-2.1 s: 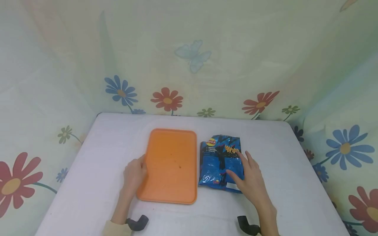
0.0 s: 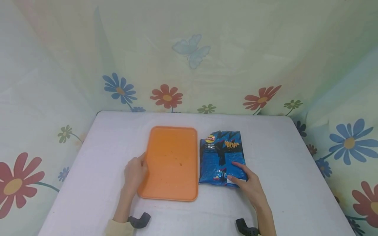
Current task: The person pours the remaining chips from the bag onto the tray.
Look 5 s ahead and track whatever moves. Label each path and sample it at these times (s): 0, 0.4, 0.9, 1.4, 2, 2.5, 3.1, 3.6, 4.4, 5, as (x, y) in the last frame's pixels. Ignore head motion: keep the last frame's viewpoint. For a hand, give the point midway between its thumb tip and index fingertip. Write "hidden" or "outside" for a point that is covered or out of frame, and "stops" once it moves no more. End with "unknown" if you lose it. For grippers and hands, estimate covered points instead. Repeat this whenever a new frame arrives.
blue chip bag: (222, 159) (222, 159) (222, 159) (224, 157) (225, 152) (222, 145) (217, 141) (210, 141) (201, 143) (197, 149)
right hand: (238, 168) (238, 169) (239, 168) (241, 167) (242, 164) (240, 160) (235, 157) (227, 159) (221, 159) (217, 161)

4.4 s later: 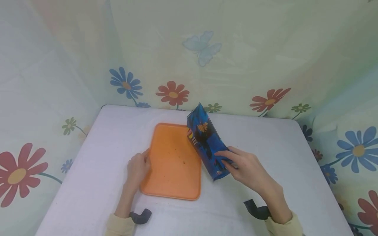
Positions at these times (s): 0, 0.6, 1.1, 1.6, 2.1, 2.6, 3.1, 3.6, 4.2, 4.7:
blue chip bag: (207, 142) (203, 148) (200, 149) (198, 152) (197, 154) (199, 153) (199, 158) (200, 156) (202, 160) (202, 161)
right hand: (228, 160) (223, 162) (220, 161) (218, 162) (219, 165) (220, 165) (221, 167) stops

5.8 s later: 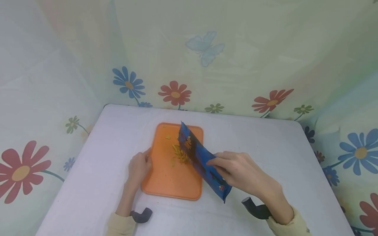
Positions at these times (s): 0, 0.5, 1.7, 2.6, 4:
blue chip bag: (202, 161) (203, 160) (203, 160) (204, 156) (208, 154)
right hand: (220, 167) (219, 163) (217, 162) (221, 162) (226, 159)

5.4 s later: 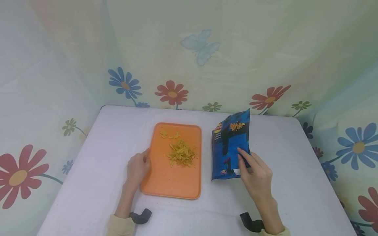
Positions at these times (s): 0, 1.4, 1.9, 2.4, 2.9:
blue chip bag: (230, 146) (262, 148) (254, 145) (247, 142) (227, 138)
right hand: (246, 154) (274, 157) (267, 157) (255, 158) (234, 161)

